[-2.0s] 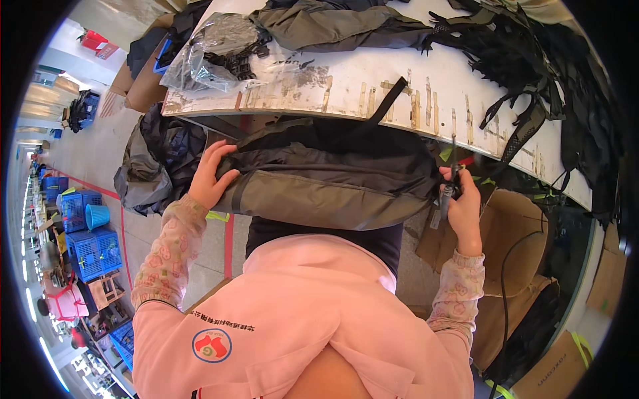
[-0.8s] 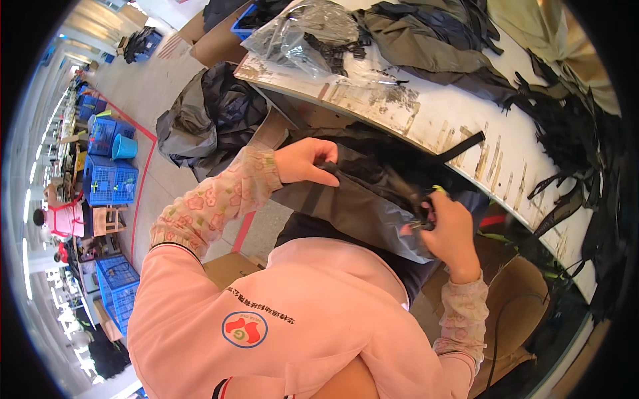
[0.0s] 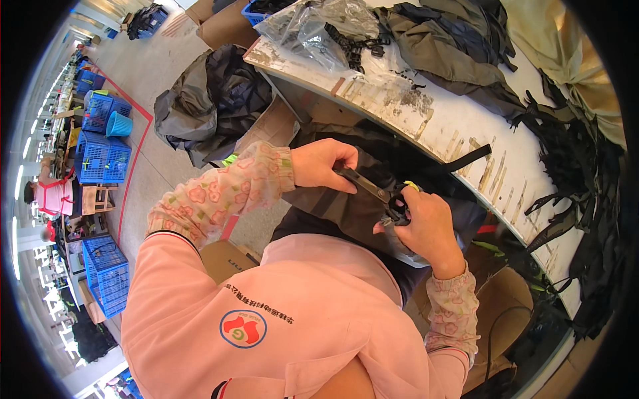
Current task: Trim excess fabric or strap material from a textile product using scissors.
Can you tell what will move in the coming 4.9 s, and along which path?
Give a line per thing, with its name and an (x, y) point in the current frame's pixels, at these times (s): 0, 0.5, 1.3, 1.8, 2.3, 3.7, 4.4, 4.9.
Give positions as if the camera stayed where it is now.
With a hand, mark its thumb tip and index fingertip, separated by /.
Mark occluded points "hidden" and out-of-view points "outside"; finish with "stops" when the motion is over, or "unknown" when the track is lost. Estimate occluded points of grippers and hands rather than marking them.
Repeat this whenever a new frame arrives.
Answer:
black-handled scissors: (383, 196) (454, 220) (449, 258) (448, 263) (446, 265) (438, 247) (498, 229) (455, 241)
olive and black fabric bag: (364, 199) (375, 193) (401, 200) (400, 198) (401, 199) (377, 184) (381, 194) (385, 188)
left hand: (352, 194)/(342, 173) (325, 172)/(320, 151) (420, 249)/(422, 243) (423, 246)/(423, 240) (423, 247)/(423, 241) (309, 149)/(309, 145) (342, 130)/(333, 125) (312, 175)/(325, 152)
right hand: (384, 226)/(409, 208) (435, 238)/(452, 228) (449, 279)/(466, 270) (456, 285)/(467, 276) (454, 287)/(464, 279) (434, 256)/(442, 247) (485, 233)/(497, 229) (440, 248)/(454, 235)

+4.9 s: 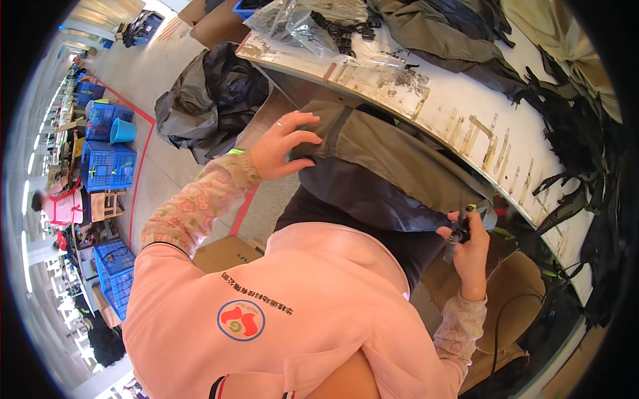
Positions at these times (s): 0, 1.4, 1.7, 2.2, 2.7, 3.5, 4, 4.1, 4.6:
black-handled scissors: (461, 224) (382, 164) (389, 169) (391, 173) (465, 195) (459, 216) (459, 237) (453, 240) (452, 231)
olive and black fabric bag: (384, 172) (346, 178) (349, 179) (356, 182) (374, 174) (392, 175) (395, 186) (397, 188) (402, 188)
left hand: (310, 162)/(321, 138) (341, 172)/(347, 162) (342, 174)/(347, 164) (345, 175)/(351, 166) (319, 153)/(326, 145) (309, 138)/(313, 125) (420, 204)/(425, 197) (421, 211)/(423, 204) (422, 212)/(423, 204)
right hand: (445, 232)/(459, 219) (396, 189)/(410, 162) (410, 193)/(415, 172) (403, 196)/(417, 174) (448, 212)/(465, 203) (453, 224)/(462, 217) (448, 241)/(460, 237) (446, 249)/(464, 239) (454, 257)/(468, 241)

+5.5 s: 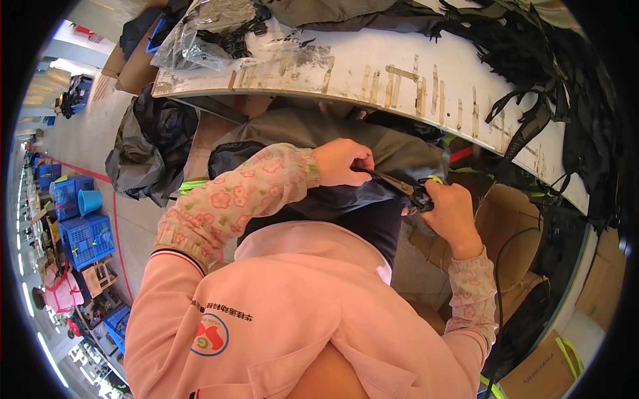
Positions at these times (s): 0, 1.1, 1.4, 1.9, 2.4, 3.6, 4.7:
black-handled scissors: (409, 191) (305, 21) (343, 30) (404, 189) (446, 127) (398, 132) (349, 127)
olive and black fabric bag: (334, 170) (131, 139) (133, 148) stops
olive and black fabric bag: (349, 13) (337, 3) (315, 16) (370, 108) (330, 87) (321, 131) (322, 136)
left hand: (368, 181)/(366, 173) (147, 153)/(144, 146) (216, 101)/(215, 87) (296, 70)/(289, 48) (213, 73)/(222, 63) (225, 110)/(223, 92) (216, 133)/(209, 123)
right hand: (423, 211)/(433, 199) (310, 36)/(311, 17) (353, 50)/(352, 27) (410, 207)/(408, 185) (424, 131)/(436, 116) (404, 146)/(402, 125) (339, 142)/(341, 122)

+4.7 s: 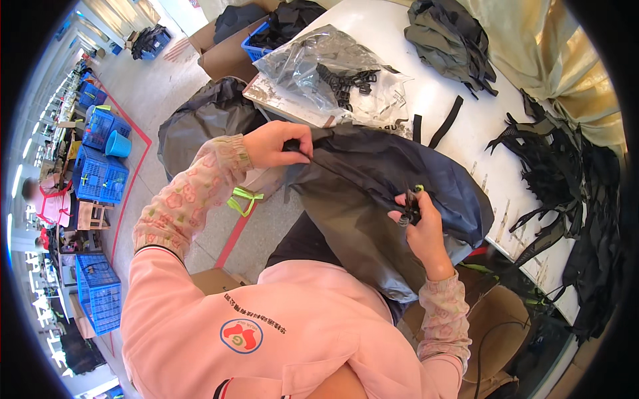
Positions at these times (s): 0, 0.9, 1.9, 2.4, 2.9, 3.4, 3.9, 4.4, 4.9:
black-handled scissors: (410, 206) (405, 209) (400, 214) (403, 218) (405, 220) (401, 220) (399, 222) (420, 234) (417, 287)
olive and black fabric bag: (384, 204) (387, 239) (387, 241) (386, 241) (388, 242) (389, 243) (389, 244) (389, 241) (370, 203)
left hand: (303, 164)/(302, 153) (339, 208)/(340, 189) (348, 215)/(348, 202) (348, 219)/(349, 203) (348, 218)/(348, 193) (349, 220)/(358, 192) (348, 223)/(359, 195) (349, 222)/(358, 195) (365, 137)/(373, 111)
right hand: (397, 216)/(407, 200) (407, 234)/(428, 214) (412, 237)/(424, 216) (404, 245)/(427, 226) (404, 256)/(428, 226) (399, 253)/(425, 227) (396, 258)/(420, 231) (423, 248)/(429, 235) (409, 296)/(419, 282)

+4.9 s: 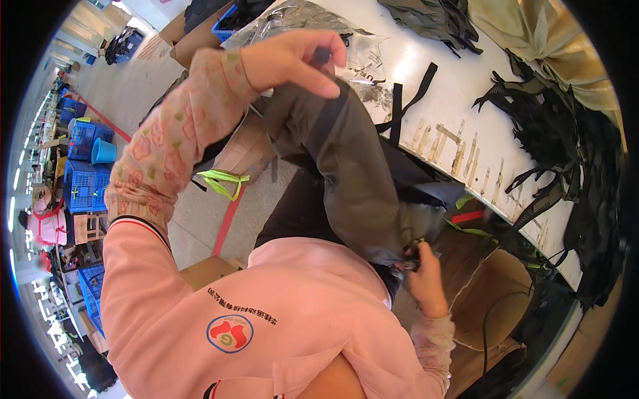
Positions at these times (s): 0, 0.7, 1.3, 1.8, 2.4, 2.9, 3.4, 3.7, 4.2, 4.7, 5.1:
black-handled scissors: (411, 255) (476, 181) (469, 194) (467, 195) (470, 196) (469, 196) (471, 195) (453, 196) (392, 187) (443, 188) (471, 195)
olive and black fabric bag: (349, 170) (389, 119) (378, 131) (385, 131) (368, 150) (368, 159) (367, 157) (365, 169) (359, 170) stops
left hand: (331, 98)/(338, 70) (349, 123)/(326, 123) (289, 117)/(285, 103) (333, 143)/(340, 136) (331, 122)/(332, 122) (312, 203)/(322, 169) (316, 193)/(320, 185) (333, 181)/(340, 173) (342, 189)/(350, 180) (327, 171)/(335, 161) (295, 130)/(304, 120)
right hand: (405, 265)/(414, 251) (464, 193)/(474, 188) (454, 205)/(466, 200) (453, 207)/(463, 203) (457, 210)/(467, 205) (456, 210)/(465, 205) (459, 209)/(468, 201) (436, 209)/(460, 185) (408, 218)/(424, 187) (429, 207)/(448, 193) (453, 203)/(469, 202)

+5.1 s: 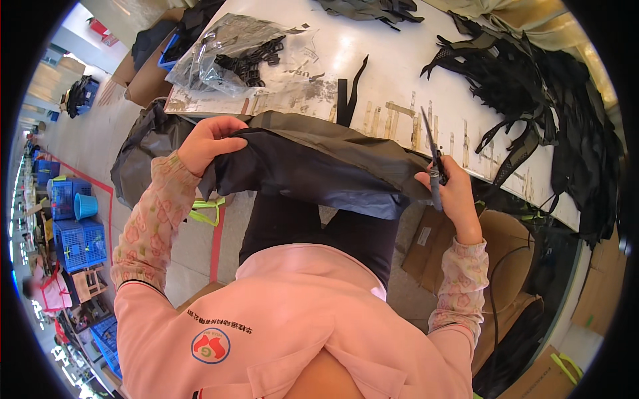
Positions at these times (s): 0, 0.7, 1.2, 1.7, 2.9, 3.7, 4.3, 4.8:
black-handled scissors: (436, 165) (425, 132) (451, 115) (451, 128) (556, 171) (450, 227) (422, 206) (425, 209)
olive and black fabric bag: (315, 165) (150, 163) (154, 169) stops
olive and black fabric bag: (369, 9) (369, 9) (369, 9) outside hidden (321, 218) (325, 214) (320, 218)
bunch of olive and black fabric bags: outside outside outside outside (382, 81) stops
left hand: (242, 146)/(249, 134) (103, 190)/(98, 184) (341, 13)/outside (377, 28)/(376, 17) outside (258, 188)/(261, 177) (266, 216)/(272, 212) (275, 234)/(274, 225)
right hand: (419, 177)/(437, 171) (407, 145)/(421, 141) (432, 115)/(435, 118) (431, 125)/(435, 124) (527, 160)/(542, 161) (433, 232)/(441, 225) (407, 215)/(416, 207) (409, 217)/(418, 209)

